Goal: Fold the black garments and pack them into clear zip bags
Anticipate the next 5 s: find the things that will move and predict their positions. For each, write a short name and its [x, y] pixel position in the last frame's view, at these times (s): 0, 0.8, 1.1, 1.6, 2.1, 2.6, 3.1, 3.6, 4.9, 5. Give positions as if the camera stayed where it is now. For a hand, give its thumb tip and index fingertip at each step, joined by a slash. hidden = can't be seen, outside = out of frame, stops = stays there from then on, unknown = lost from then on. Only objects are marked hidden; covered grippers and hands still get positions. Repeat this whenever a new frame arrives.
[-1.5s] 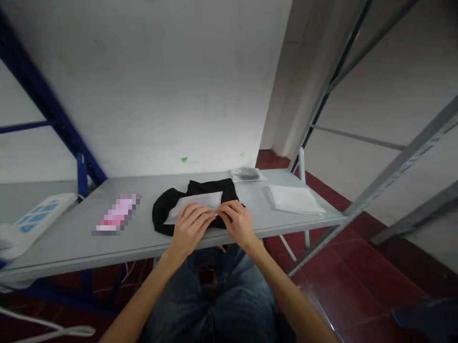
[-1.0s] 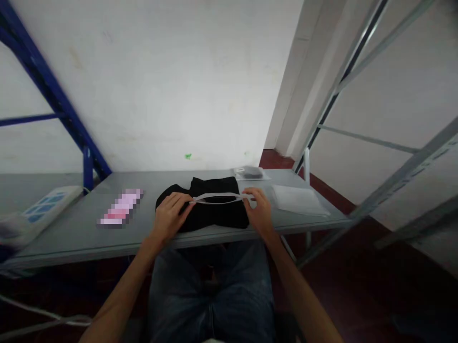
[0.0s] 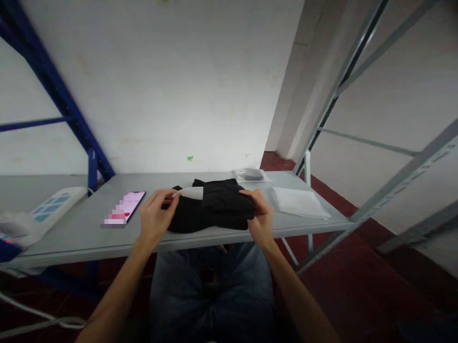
clear zip bag: [192, 193] [203, 175] [223, 198] [218, 198] [219, 198] [226, 200] [237, 199] [295, 200] stops
black sock-like garment: [228, 201] [217, 201] [235, 208] [235, 208] [235, 208] [235, 208] [235, 208] [235, 208] [222, 205] [220, 205]
left hand: [179, 195]/[178, 193] [187, 199]/[185, 199] [209, 215]/[212, 214] [206, 218]/[212, 213] [210, 220]/[215, 217] [210, 218]/[214, 216] [212, 222]/[216, 219] [209, 217]/[206, 216] [209, 216]/[208, 211] [209, 217]/[208, 211]
right hand: [243, 205]/[237, 194] [238, 208]/[229, 200] [216, 219]/[211, 208] [209, 229]/[208, 208] [214, 217]/[212, 215] [249, 200]/[247, 198] [226, 209]/[224, 200] [292, 201]/[293, 193] [243, 200]/[242, 204] [232, 201]/[236, 205]

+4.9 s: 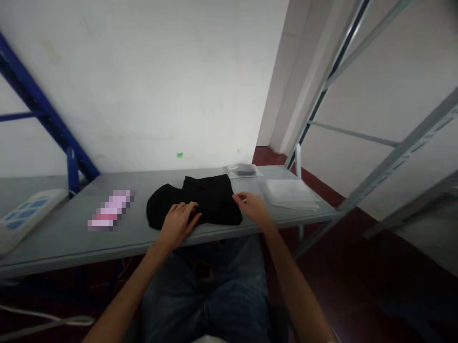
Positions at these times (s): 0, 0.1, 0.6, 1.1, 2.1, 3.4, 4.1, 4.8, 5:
black sock-like garment: [211, 202] [210, 202] [208, 201] [204, 198] [196, 203] [196, 209] [195, 210] [196, 205] [196, 205]
left hand: [200, 214]/[199, 209] [200, 214]/[199, 208] [199, 212]/[202, 209] [196, 208]/[196, 205] [163, 196]/[161, 195] [169, 213]/[172, 211] [155, 211]/[164, 199] [159, 177]/[160, 177] [164, 182]/[169, 178]
right hand: [234, 195]/[234, 199] [223, 197]/[227, 201] [224, 195]/[227, 196] [220, 188]/[223, 192] [223, 197]/[227, 195] [240, 207]/[234, 196] [236, 215]/[231, 211] [236, 203]/[230, 195] [237, 204]/[230, 197]

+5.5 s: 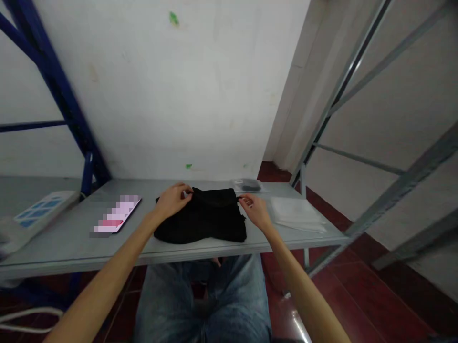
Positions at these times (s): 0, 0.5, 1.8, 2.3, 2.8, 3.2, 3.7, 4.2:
left hand: [191, 195]/[193, 194] [202, 192]/[204, 192] [208, 208]/[207, 196] [213, 218]/[210, 204] [213, 218]/[210, 203] [212, 215]/[208, 201] [217, 224]/[216, 209] [215, 221]/[214, 206]
right hand: [240, 199]/[238, 198] [218, 192]/[217, 185] [245, 201]/[241, 192] [222, 211]/[225, 201] [222, 211]/[227, 201] [242, 193]/[239, 187] [238, 192]/[236, 190] [248, 179]/[245, 178]

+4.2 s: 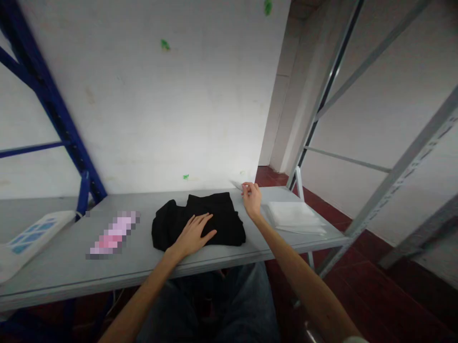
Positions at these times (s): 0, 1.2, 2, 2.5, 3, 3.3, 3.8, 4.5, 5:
clear zip bag: [245, 188] [218, 219] [212, 221] [196, 216] [165, 196] [190, 198] [208, 217] [204, 222] [206, 222]
black sock-like garment: [247, 188] [222, 218] [218, 226] [209, 212] [216, 206] [207, 217] [222, 226] stops
left hand: [214, 231]/[213, 216] [200, 231]/[203, 228] [202, 232]/[205, 228] [187, 219]/[187, 220] [147, 208]/[145, 215] [169, 212]/[168, 216] [186, 220]/[184, 224] [213, 240]/[217, 233] [211, 241]/[217, 237]
right hand: [245, 186]/[242, 186] [244, 219]/[242, 218] [227, 230]/[223, 218] [232, 205]/[228, 201] [232, 202]/[231, 197] [232, 214]/[225, 216] [236, 223]/[232, 218] [218, 236]/[211, 234] [219, 236]/[210, 233]

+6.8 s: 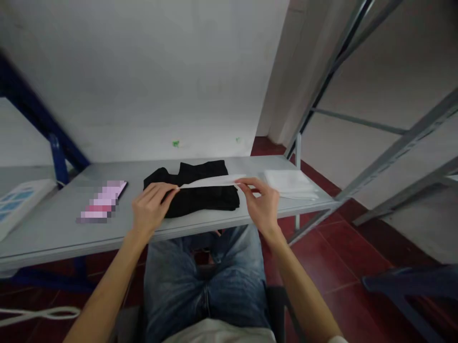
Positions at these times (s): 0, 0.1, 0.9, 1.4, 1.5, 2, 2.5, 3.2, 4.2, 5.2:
clear zip bag: [209, 182] [209, 182] [233, 182] [288, 183] stops
black sock-like garment: [211, 195] [211, 195] [211, 195] [211, 195] [211, 195] [211, 195] [214, 183] [197, 183] [189, 189] [191, 188]
left hand: [179, 192]/[181, 189] [178, 192]/[180, 190] [203, 210]/[210, 206] [184, 196]/[183, 188] [180, 197]/[180, 188] [188, 199]/[187, 187] [206, 185]/[206, 183] [179, 192]/[176, 187] unknown
right hand: [238, 181]/[233, 183] [241, 179]/[236, 176] [219, 197]/[215, 187] [286, 182]/[284, 177] [283, 185]/[282, 180] [271, 181]/[272, 174] [221, 188]/[226, 194] [226, 181]/[230, 184] [228, 182]/[233, 187] [230, 176]/[229, 174]

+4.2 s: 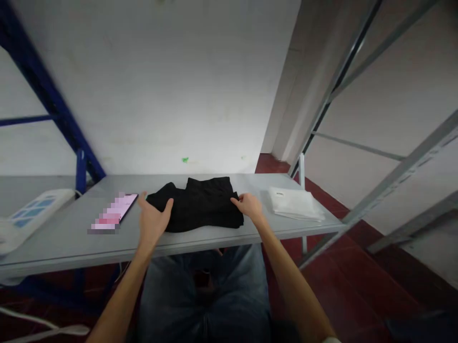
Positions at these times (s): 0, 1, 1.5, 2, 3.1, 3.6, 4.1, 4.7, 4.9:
black sock-like garment: [198, 205] [201, 204] [203, 214] [200, 208] [206, 196] [209, 189] [206, 197] [200, 201] [200, 201]
right hand: [233, 199]/[238, 204] [235, 194]/[234, 191] [243, 225]/[238, 224] [241, 208]/[237, 202] [237, 187]/[235, 186] [233, 166]/[231, 166] [230, 184]/[226, 182] [197, 204]/[201, 193] [200, 213]/[207, 199]

